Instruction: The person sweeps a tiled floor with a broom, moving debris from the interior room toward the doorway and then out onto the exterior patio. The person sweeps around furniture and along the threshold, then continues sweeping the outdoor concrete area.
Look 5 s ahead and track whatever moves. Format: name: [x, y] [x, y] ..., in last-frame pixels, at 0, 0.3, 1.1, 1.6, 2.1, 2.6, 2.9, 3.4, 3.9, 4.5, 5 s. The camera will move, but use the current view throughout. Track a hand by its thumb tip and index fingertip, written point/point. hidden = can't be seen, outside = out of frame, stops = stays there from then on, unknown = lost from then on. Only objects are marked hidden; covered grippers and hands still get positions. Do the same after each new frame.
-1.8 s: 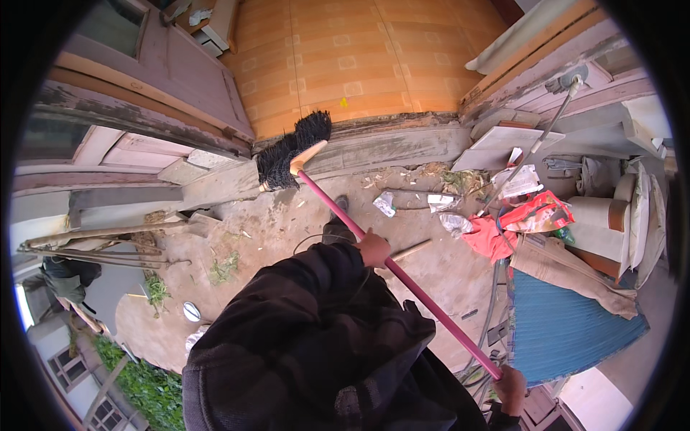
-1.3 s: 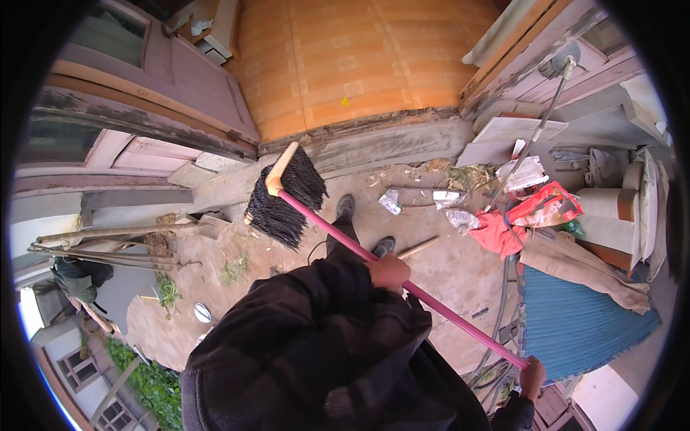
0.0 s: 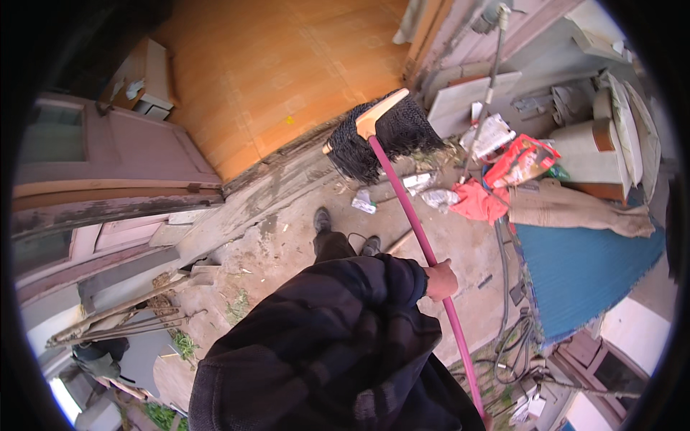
broom with pink handle and black head: [410, 210] [334, 146] [275, 162] [335, 212] [371, 225] [283, 143] [216, 115] [233, 134] [296, 195] [326, 260] [315, 224]
left hand: [433, 295]/[436, 288] [367, 194]/[360, 192] [315, 193]/[317, 186] [359, 240]/[356, 237] [411, 298]/[413, 288] [319, 179]/[315, 179] [251, 143]/[249, 142] [277, 160]/[277, 159] [330, 214]/[328, 211] [390, 293]/[384, 281] [370, 260]/[364, 255]
right hand: [477, 414]/[480, 413] [438, 335]/[442, 334] [363, 258]/[371, 250] [462, 381]/[467, 375] [495, 393]/[499, 392] [433, 305]/[440, 302] [301, 208]/[312, 199] [306, 203]/[315, 195] [475, 308]/[477, 299] [548, 319]/[547, 319] [519, 316]/[517, 316]

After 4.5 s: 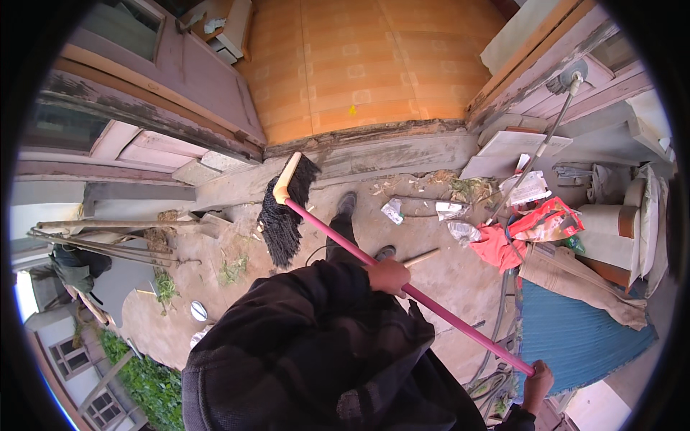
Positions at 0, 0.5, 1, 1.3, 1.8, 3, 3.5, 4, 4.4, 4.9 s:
broom with pink handle and black head: [350, 248] [350, 210] [318, 126] [331, 182] [351, 236] [376, 131] [408, 186] [413, 244] [409, 171] [360, 86]
left hand: [400, 299]/[397, 286] [392, 261]/[388, 254] [339, 163]/[336, 159] [354, 221]/[350, 212] [383, 276]/[379, 265] [389, 178]/[386, 175] [407, 218]/[405, 216] [415, 307]/[419, 303] [411, 241]/[414, 238] [393, 138]/[389, 135]
right hand: [535, 369]/[535, 369] [509, 360]/[507, 359] [430, 299]/[435, 298] [458, 336]/[465, 333] [508, 366]/[507, 363] [435, 318]/[444, 314] [446, 407]/[455, 400] outside [427, 397]/[430, 401] [465, 238]/[478, 235]

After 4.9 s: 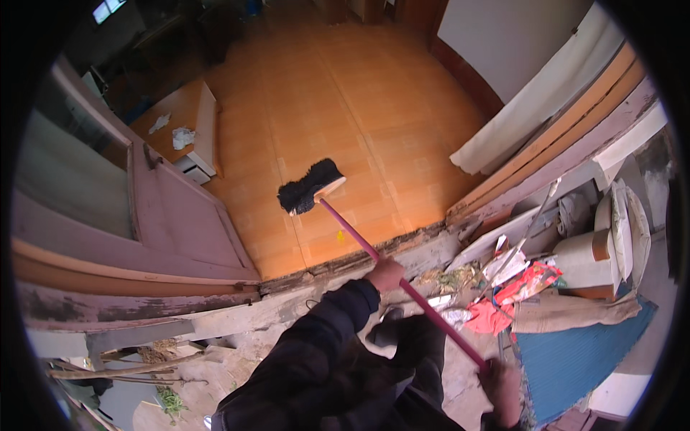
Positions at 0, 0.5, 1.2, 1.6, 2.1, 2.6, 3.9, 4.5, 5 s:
broom with pink handle and black head: [363, 244] [397, 190] [369, 152] [338, 134] [313, 89] hidden [254, 9] [239, 3] [224, 15]
left hand: [397, 283]/[393, 280] [401, 223]/[388, 221] [364, 208]/[359, 208] [347, 198]/[344, 196] [334, 156]/[332, 160] [326, 140]/[323, 146] [270, 30]/[268, 34] [252, 18]/[250, 20] [238, 35]/[238, 38]
right hand: [478, 374]/[487, 370] [504, 212]/[502, 192] [459, 124]/[454, 113] [390, 64]/[388, 61] [299, 20]/[311, 26] [294, 5]/[298, 11] outside outside outside

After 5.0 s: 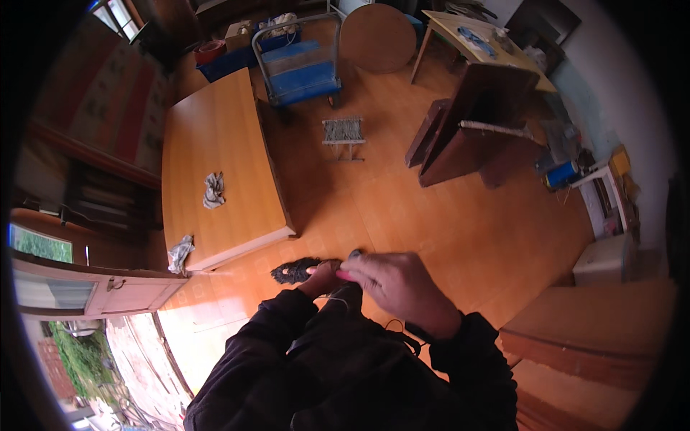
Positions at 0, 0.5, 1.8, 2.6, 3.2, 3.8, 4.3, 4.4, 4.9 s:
broom with pink handle and black head: [334, 273] [358, 218] [454, 67] [375, 44] [410, 51] [426, 23] [401, 65] [399, 68] [388, 107]
small folding stool with gray woven seat: [343, 136] [343, 136] [343, 136] [304, 137] [298, 132] stops
left hand: [351, 278]/[351, 275] [360, 247]/[356, 247] [460, 92]/[453, 92] [386, 68]/[380, 71] [420, 83]/[414, 84] [438, 50]/[433, 48] [398, 87]/[400, 86] [393, 92]/[397, 91] [380, 136]/[380, 137]
right hand: [354, 273]/[350, 264] [395, 154]/[391, 150] [528, 45]/[516, 29] [440, 5]/[439, 3] [451, 14]/[447, 15] [475, 14]/[481, 14] [402, 69]/[402, 77] [399, 74]/[400, 81] [379, 127]/[382, 135]

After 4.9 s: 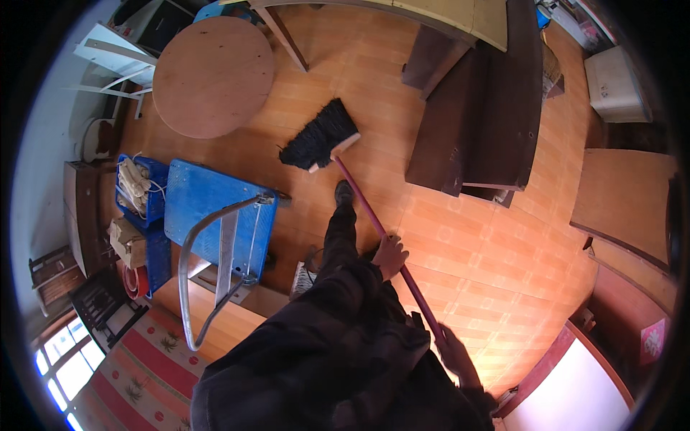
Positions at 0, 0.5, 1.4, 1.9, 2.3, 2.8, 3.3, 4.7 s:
broom with pink handle and black head: [372, 215] [373, 221] [345, 57] [359, 92] [377, 151] [391, 226] [383, 217] [356, 103]
left hand: [401, 259]/[401, 255] [389, 291]/[391, 287] [359, 114]/[367, 97] [352, 180]/[355, 162] [373, 215]/[379, 195] [397, 270]/[401, 264] [393, 282]/[393, 280] [359, 163]/[365, 154]
right hand: [437, 339]/[438, 326] [427, 391]/[426, 390] [367, 108]/[367, 120] [393, 169]/[392, 180] [410, 278]/[408, 271] [413, 385]/[413, 383] [407, 391]/[412, 394] [342, 207]/[348, 209]

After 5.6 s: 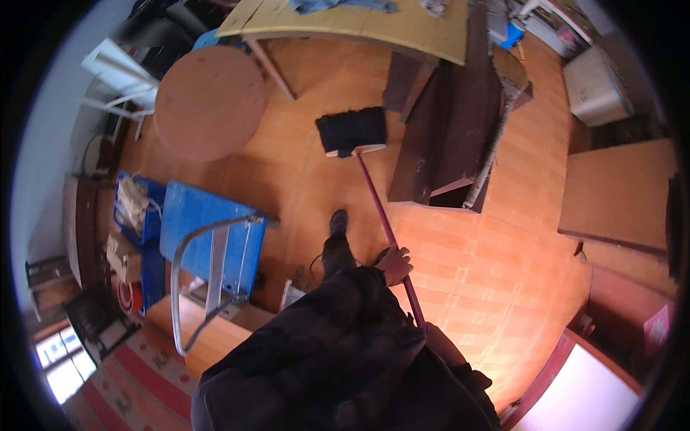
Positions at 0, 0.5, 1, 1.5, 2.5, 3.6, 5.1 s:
broom with pink handle and black head: [384, 219] [379, 239] [343, 210] [300, 203] [411, 271] [470, 309] [438, 371]
left hand: [402, 277]/[404, 271] [411, 308]/[413, 303] [401, 267]/[399, 265] [340, 221]/[341, 218] [448, 292]/[446, 288] [493, 312]/[492, 310] [468, 369]/[467, 367]
right hand: [410, 334]/[409, 332] [462, 391]/[462, 387] [475, 339]/[473, 337] [372, 251]/[383, 247] [492, 346]/[491, 341] [533, 352]/[538, 348] [505, 396]/[509, 391]

